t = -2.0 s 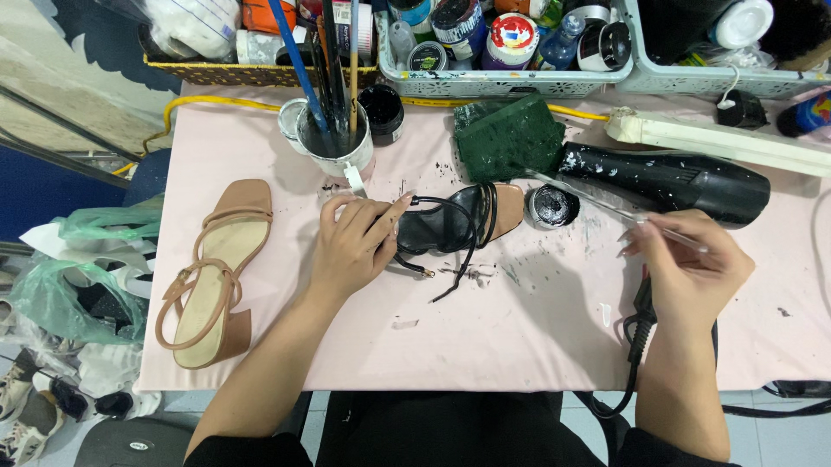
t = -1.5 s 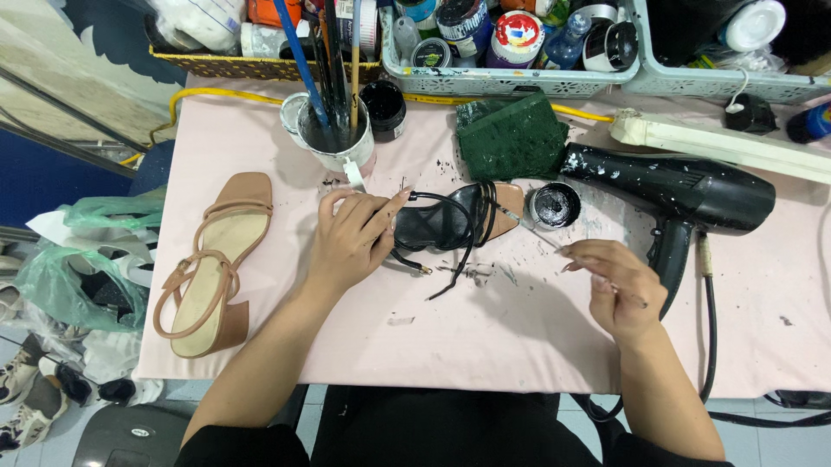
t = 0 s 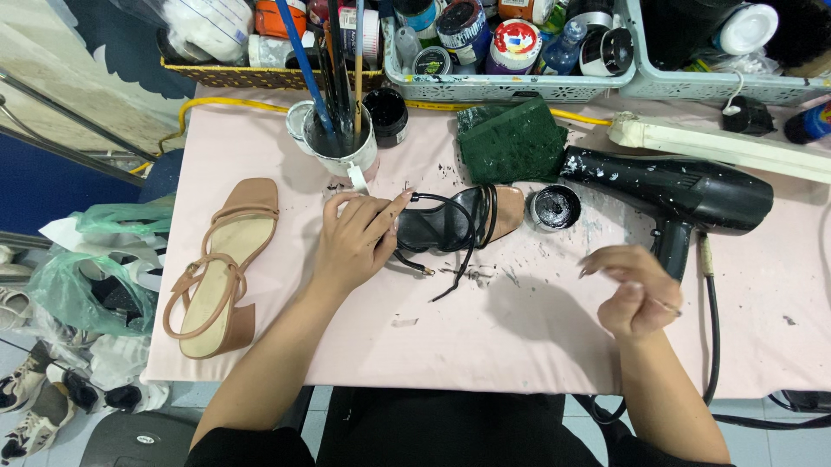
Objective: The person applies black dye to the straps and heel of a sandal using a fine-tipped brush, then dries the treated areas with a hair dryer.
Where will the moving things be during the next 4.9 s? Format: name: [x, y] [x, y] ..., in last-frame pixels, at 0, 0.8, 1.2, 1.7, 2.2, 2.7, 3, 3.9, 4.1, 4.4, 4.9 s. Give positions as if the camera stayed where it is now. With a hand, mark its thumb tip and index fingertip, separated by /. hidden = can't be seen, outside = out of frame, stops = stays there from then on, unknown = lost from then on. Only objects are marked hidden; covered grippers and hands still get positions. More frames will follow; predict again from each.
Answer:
fine-tipped paintbrush: [623, 274] [571, 187] [525, 202] [537, 235] stops
black hair dryer: [691, 191] [691, 191] [691, 191] [689, 186] [717, 153] [641, 96] [656, 95] [677, 106] [670, 103] [666, 104] [654, 91]
left hand: [392, 223]/[405, 192] [396, 224]/[403, 188] [390, 223]/[400, 191] [393, 224]/[400, 192] [392, 223]/[400, 190] [390, 222]/[399, 187] [389, 221]/[398, 186] [388, 220]/[393, 182] [387, 220]/[393, 182] [388, 220]/[392, 182] [389, 227]/[397, 191]
right hand: [628, 272]/[614, 264] [581, 223]/[577, 206] [543, 248]/[538, 235] [644, 239]/[677, 234] [709, 231]/[727, 203] [680, 176]/[683, 132] [687, 184]/[692, 135] [693, 188]/[700, 149] [684, 187]/[689, 147] [682, 187]/[686, 142] [677, 170]/[683, 126]

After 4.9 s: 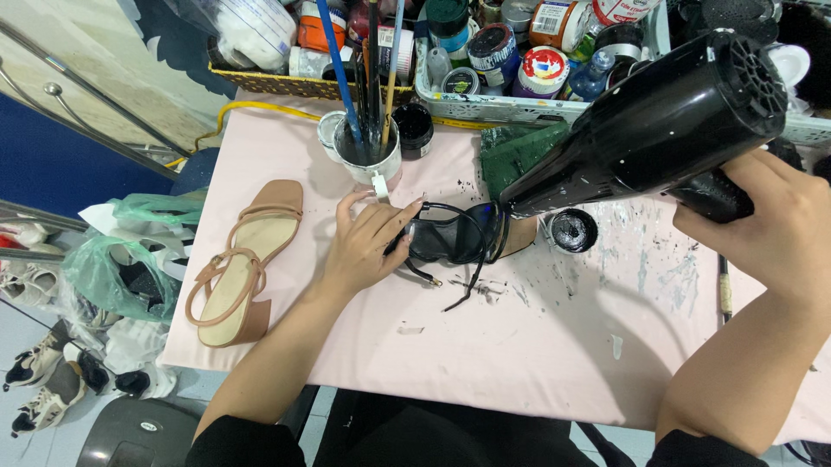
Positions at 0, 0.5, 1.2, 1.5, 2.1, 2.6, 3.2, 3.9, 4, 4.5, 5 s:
black hair dryer: [669, 127] [667, 122] [649, 177] [637, 186] [622, 168] [612, 152] [615, 141] [653, 180] [653, 185] [673, 208] [686, 205]
left hand: [407, 236]/[418, 202] [410, 236]/[419, 205] [410, 233]/[414, 195] [409, 232]/[407, 193] [395, 221]/[398, 206] [395, 226]/[397, 207] [400, 235]/[405, 216] [400, 234]/[407, 207] stops
right hand: [690, 203]/[698, 162] [690, 196]/[698, 157] [636, 223]/[667, 187] [629, 234]/[657, 197] [608, 214]/[644, 181] [601, 204]/[630, 183] [627, 203]/[642, 183] [672, 241]/[686, 215] [667, 247]/[682, 224] [660, 256]/[683, 238] [676, 257]/[699, 247]

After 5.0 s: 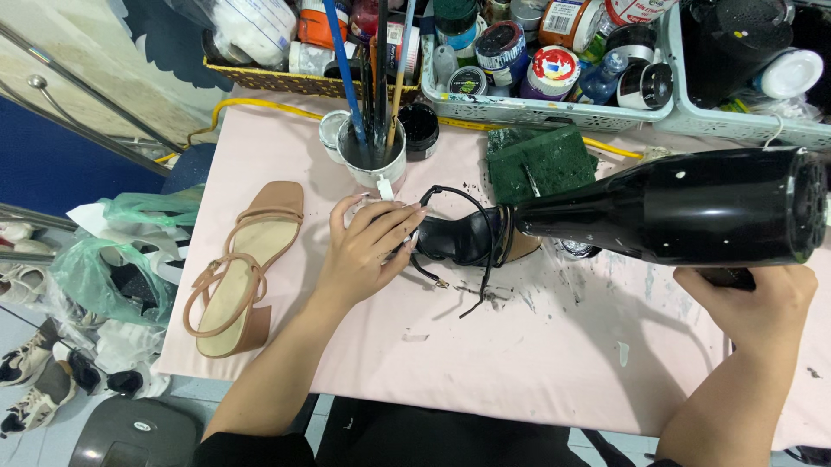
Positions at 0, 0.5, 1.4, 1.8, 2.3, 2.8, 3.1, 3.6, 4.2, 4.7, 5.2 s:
black hair dryer: [701, 209] [698, 209] [693, 212] [682, 210] [707, 177] [702, 172] [662, 164] [628, 111] [589, 74] [645, 171] [651, 230]
left hand: [410, 243]/[420, 210] [410, 242]/[421, 213] [410, 240]/[420, 212] [412, 242]/[420, 213] [409, 241]/[417, 209] [408, 239]/[416, 208] [408, 240]/[415, 206] [409, 237]/[410, 202] [408, 237]/[409, 206] [409, 236]/[412, 205] [401, 225]/[404, 207]
right hand: [688, 261]/[711, 251] [687, 259]/[709, 250] [684, 266]/[704, 256] [678, 262]/[700, 254] [709, 246]/[734, 221] [709, 248]/[729, 215] [678, 241]/[694, 201] [666, 194]/[676, 146] [647, 157]/[654, 88] [674, 249]/[694, 209] [657, 265]/[680, 258]

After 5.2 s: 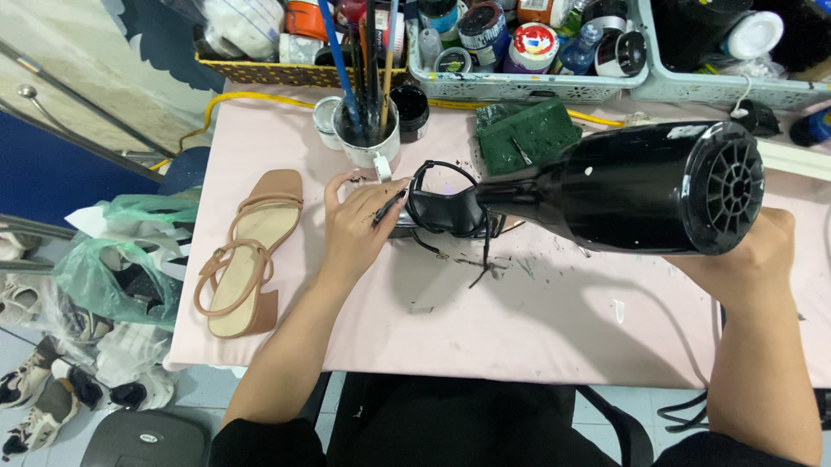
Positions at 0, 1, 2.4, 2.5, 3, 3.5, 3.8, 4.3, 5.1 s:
black hair dryer: [643, 188] [618, 147] [618, 148] [624, 159] [604, 130] [648, 161] [634, 138] [706, 155] [699, 186]
left hand: [402, 201]/[405, 182] [391, 206]/[394, 194] [368, 192]/[367, 193] [370, 192]/[367, 191] [395, 205]/[395, 191] [419, 218]/[416, 199] [417, 214]/[415, 198] [412, 214]/[413, 191] [405, 227]/[371, 182]
right hand: [650, 222]/[671, 211] [634, 213]/[650, 186] [613, 207]/[632, 183] [630, 215]/[642, 189] [604, 188]/[631, 170] [664, 225]/[682, 195] [643, 198]/[662, 173] [685, 220]/[711, 206] [662, 234]/[670, 233]

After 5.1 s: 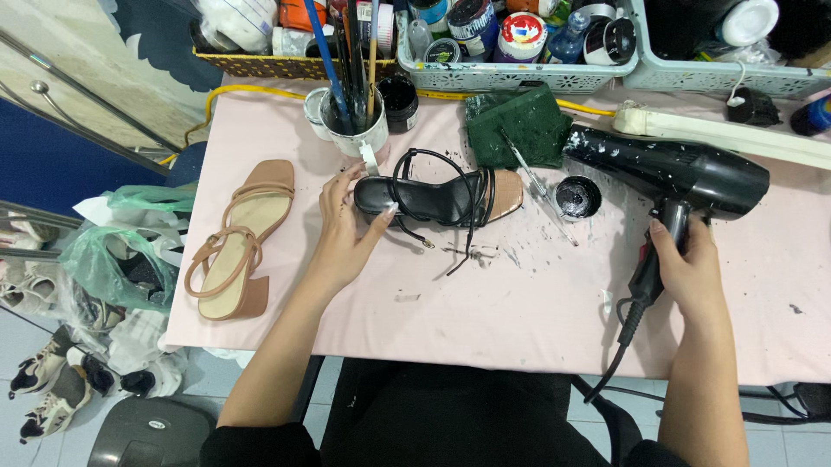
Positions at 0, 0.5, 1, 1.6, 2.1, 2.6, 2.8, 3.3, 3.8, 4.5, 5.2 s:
fine-tipped paintbrush: [539, 189] [539, 189] [540, 184] [600, 179] [620, 187] [631, 211] [641, 209] [602, 205] [560, 210] [625, 228] [604, 216]
black-dyed strappy sandal: [438, 200] [436, 204] [444, 213] [449, 227] [467, 203] [490, 192] [494, 186] [480, 179] [468, 179] [468, 187] [470, 187]
left hand: [389, 213]/[355, 169] [393, 234]/[365, 179] [394, 249]/[383, 202] [402, 263]/[412, 256] [412, 221]/[409, 140] [449, 149]/[449, 84] [452, 118]/[449, 74] [439, 99]/[450, 79] [448, 176]/[431, 129] [449, 242]/[460, 207] [441, 245]/[442, 213]
right hand: [650, 222]/[659, 222] [622, 233]/[634, 222] [540, 202]/[551, 190] [591, 191]/[599, 191] [599, 203]/[589, 202] [586, 225]/[587, 231] [571, 240]/[592, 242] [530, 242]/[557, 242] [508, 233]/[532, 241] [624, 243]/[617, 251] [619, 230]/[612, 229]

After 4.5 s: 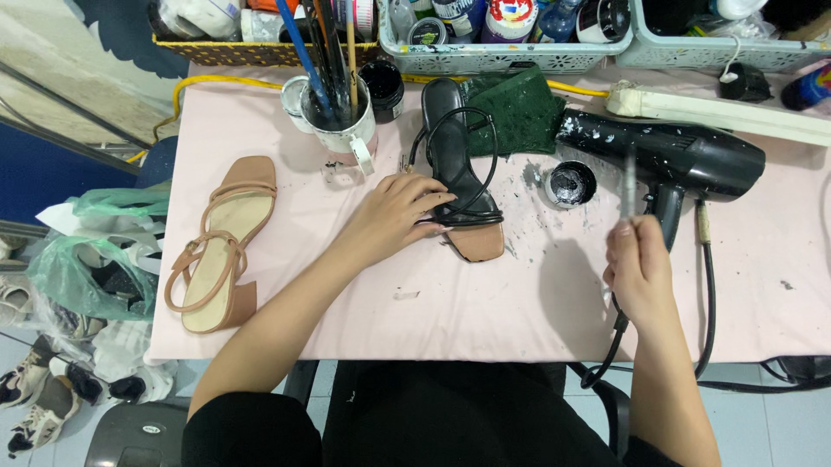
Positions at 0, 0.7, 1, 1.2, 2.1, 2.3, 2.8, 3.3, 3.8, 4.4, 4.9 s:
fine-tipped paintbrush: [626, 221] [610, 210] [637, 190] [635, 214] [685, 219] [697, 192] [616, 197] [608, 204] [619, 263] [513, 275] [508, 276]
left hand: [440, 234]/[450, 197] [432, 237]/[431, 204] [442, 231]/[441, 214] [428, 230]/[433, 217] [433, 219]/[435, 203] [430, 217]/[432, 201] [432, 215]/[430, 201] [429, 217]/[436, 195] [434, 236]/[440, 196] [423, 209]/[437, 197] [425, 212]/[438, 196]
right hand: [619, 226]/[612, 234] [613, 212]/[606, 211] [635, 206]/[622, 196] [648, 212]/[626, 190] [670, 200]/[652, 199] [674, 182]/[678, 186] [607, 192]/[611, 192] [598, 197]/[603, 197] [599, 248]/[604, 247] [497, 268]/[505, 264] [496, 266]/[502, 265]

